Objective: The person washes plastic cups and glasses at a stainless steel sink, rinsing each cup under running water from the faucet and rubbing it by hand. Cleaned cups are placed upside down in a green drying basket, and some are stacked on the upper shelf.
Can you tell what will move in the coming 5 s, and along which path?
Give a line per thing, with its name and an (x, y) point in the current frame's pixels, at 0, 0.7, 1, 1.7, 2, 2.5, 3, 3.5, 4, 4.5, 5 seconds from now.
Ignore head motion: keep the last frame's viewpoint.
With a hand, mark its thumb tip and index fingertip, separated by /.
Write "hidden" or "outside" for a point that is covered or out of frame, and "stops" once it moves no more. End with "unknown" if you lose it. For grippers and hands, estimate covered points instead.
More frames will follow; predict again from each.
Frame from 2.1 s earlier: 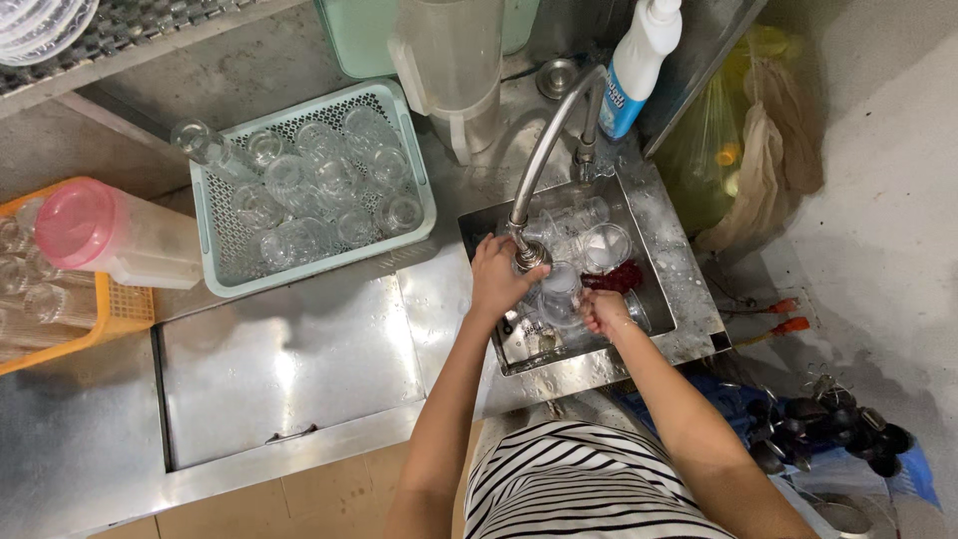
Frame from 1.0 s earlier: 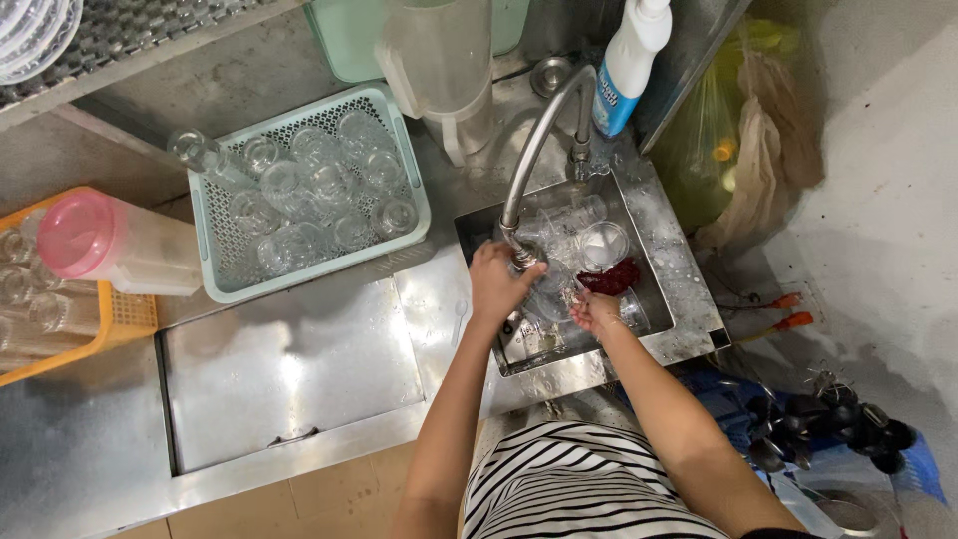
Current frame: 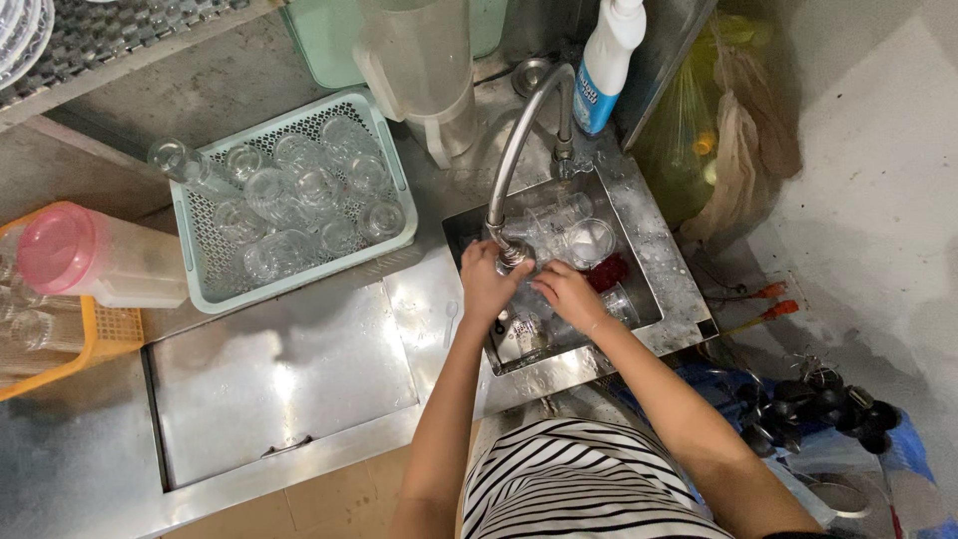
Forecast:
clear printed plastic cup: (522, 265) (521, 272) (519, 274) (516, 279) (517, 280) (526, 281) (542, 279) (569, 265) (569, 246) (563, 256) (560, 296)
left hand: (532, 264)/(499, 249) (529, 269)/(502, 247) (526, 272)/(498, 250) (524, 278)/(495, 257) (525, 279)/(494, 260) (519, 272)/(487, 251) (516, 273)/(488, 251) (517, 269)/(487, 243) (520, 275)/(485, 241) (505, 280)/(478, 241) (536, 282)/(513, 252)
right hand: (532, 284)/(532, 277) (535, 293)/(533, 281) (534, 291)/(535, 281) (530, 296)/(532, 286) (531, 299)/(533, 290) (536, 297)/(536, 287) (561, 278)/(562, 275) (593, 265)/(583, 274) (589, 254)/(580, 258) (577, 270)/(569, 276) (589, 280)/(580, 292)

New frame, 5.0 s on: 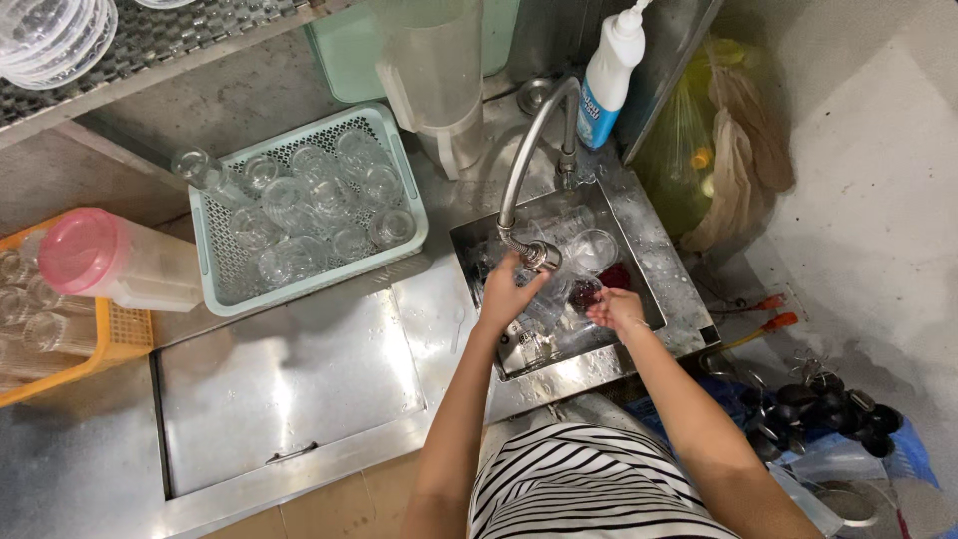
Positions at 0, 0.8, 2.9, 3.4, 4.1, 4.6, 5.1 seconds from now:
clear printed plastic cup: (569, 292) (541, 256) hidden outside outside hidden hidden
clear plastic cup: (593, 250) (593, 250) (593, 250) (593, 250) (593, 250) (587, 239) (582, 229)
right hand: (596, 275)/(587, 288) (553, 283)/(555, 276) (539, 75)/(521, 80) outside outside (472, 76)/(442, 34) (578, 261)/(570, 236)

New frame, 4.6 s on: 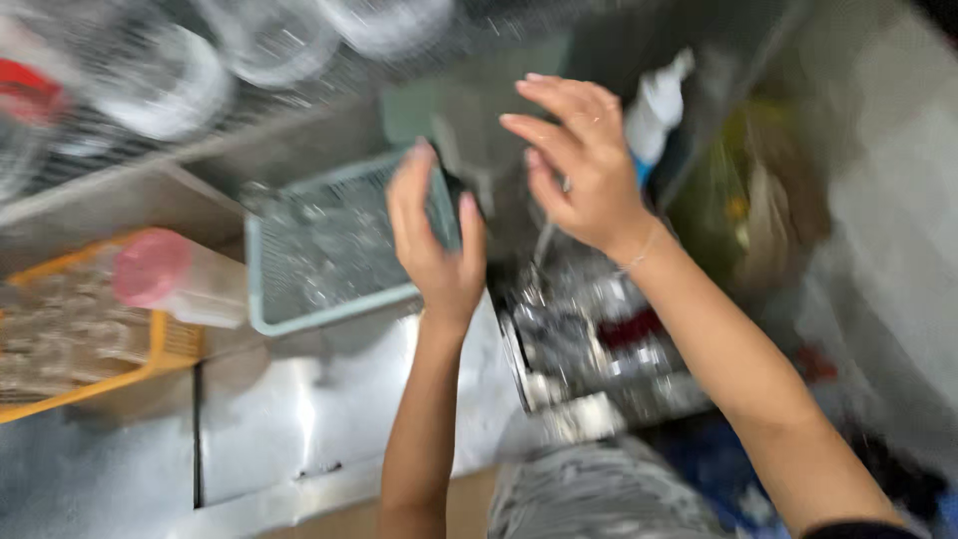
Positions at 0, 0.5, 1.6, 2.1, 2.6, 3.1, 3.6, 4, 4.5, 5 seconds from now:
clear plastic cup: (625, 276) (621, 266) (574, 301) (573, 310) (575, 311) (565, 305) (580, 323) (572, 331) (571, 304) (571, 301)
left hand: (466, 206)/(427, 172) (562, 283)/(542, 263) (564, 291)/(538, 267) (562, 300)/(548, 283) (566, 302)/(545, 284) (574, 301)/(545, 285) (569, 304)/(542, 281) (576, 301)/(548, 291) (579, 294)/(552, 283) (586, 303)/(557, 284)
right hand: (542, 158)/(521, 127) (615, 302)/(608, 277) (589, 328)/(578, 318) (589, 335)/(580, 328) (589, 336)/(583, 330) (593, 332)/(578, 324) (623, 295)/(612, 300) (589, 316)/(581, 321) (590, 333)/(576, 323) (592, 334)/(583, 324)

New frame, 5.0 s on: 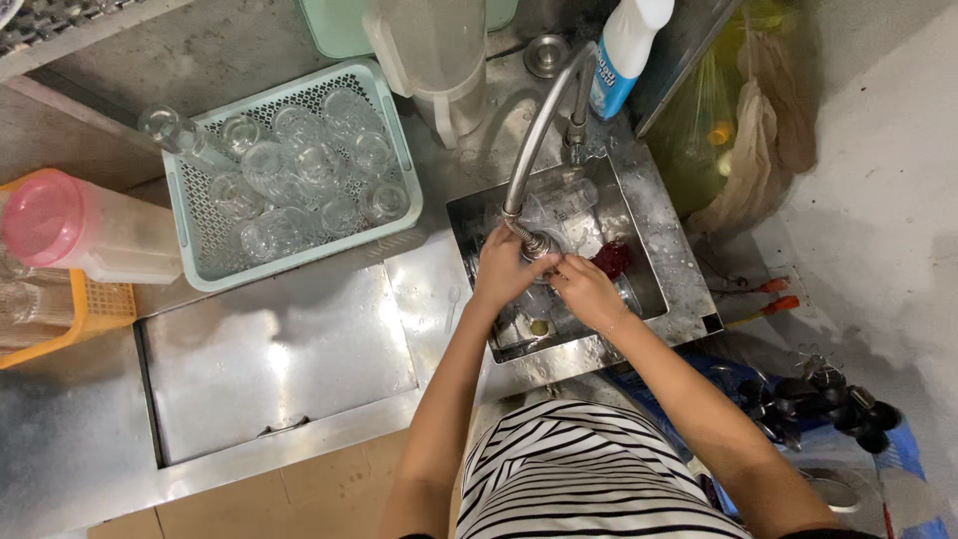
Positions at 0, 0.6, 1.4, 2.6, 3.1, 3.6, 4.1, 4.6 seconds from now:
clear plastic cup: (539, 258) (543, 256) (542, 264) (550, 266) (576, 277) (588, 263) (559, 256) (549, 260)
right hand: (562, 289)/(552, 279) (559, 279)/(558, 272) (569, 286)/(563, 277) (565, 283)/(564, 277) (607, 252)/(600, 270) (599, 267)/(594, 278) (559, 276)/(562, 270) (561, 287)/(564, 277)

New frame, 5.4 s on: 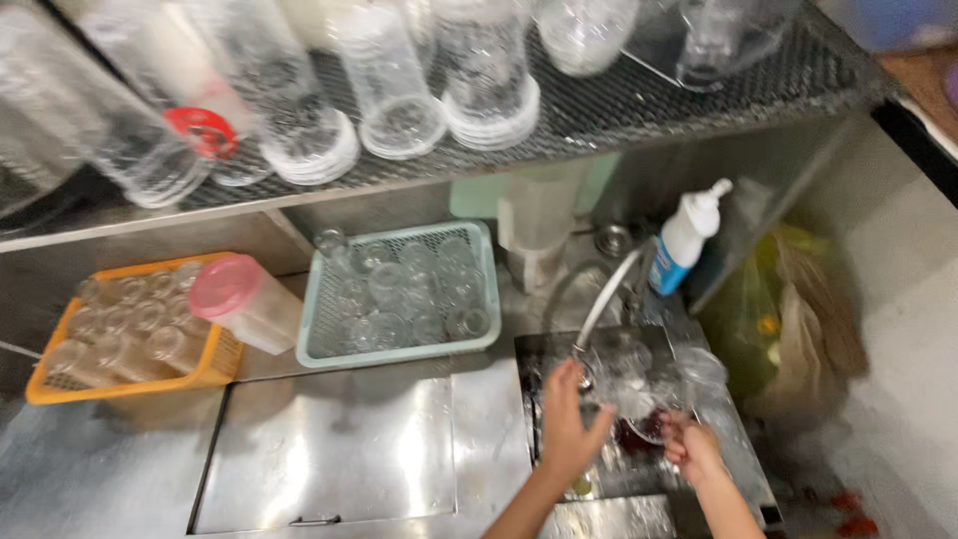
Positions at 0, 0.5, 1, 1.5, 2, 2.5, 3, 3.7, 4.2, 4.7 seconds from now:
clear plastic cup: (677, 392) (519, 278) outside hidden hidden hidden hidden hidden hidden hidden
clear plastic cup with black print: hidden hidden hidden hidden (572, 431) (568, 399) (580, 417) (557, 441) (567, 442) (576, 433)
left hand: (610, 408)/(577, 365) (553, 325)/(500, 264) outside (364, 250)/(312, 220) (573, 397)/(556, 370) (566, 382)/(548, 349) (584, 412)/(558, 390) (563, 414)/(540, 389) (568, 411)/(544, 388) (582, 416)/(563, 396)
right hand: (671, 405)/(659, 412) (602, 340)/(580, 343) (518, 366)/(504, 370) (562, 409)/(549, 407) (585, 437)/(582, 419) (543, 386)/(540, 365) (590, 439)/(598, 430) (558, 435)/(567, 428) (577, 428)/(584, 428) (584, 452)/(594, 444)

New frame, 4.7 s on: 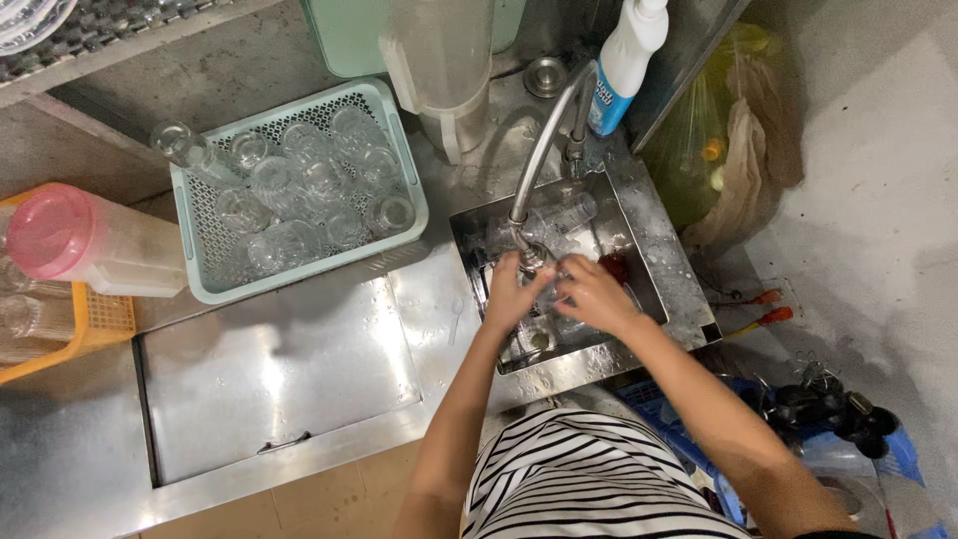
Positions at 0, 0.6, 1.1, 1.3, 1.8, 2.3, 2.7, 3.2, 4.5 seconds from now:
clear plastic cup with black print: (548, 290) (549, 270) (544, 270) (549, 263) (549, 271) (554, 264) (554, 260) (555, 271) (561, 272)
left hand: (553, 274)/(531, 258) (546, 263)/(520, 241) (552, 266)/(525, 236) (545, 259)/(515, 236) (558, 265)/(529, 244) (558, 262)/(522, 242) (559, 262)/(525, 248) (557, 260)/(519, 244) (558, 267)/(524, 255)
right hand: (558, 306)/(567, 297) (554, 287)/(564, 261) (542, 280)/(553, 222) (546, 281)/(564, 221) (545, 285)/(562, 224) (548, 284)/(566, 223) (547, 281)/(564, 221) (548, 286)/(563, 228) (548, 292)/(557, 244)

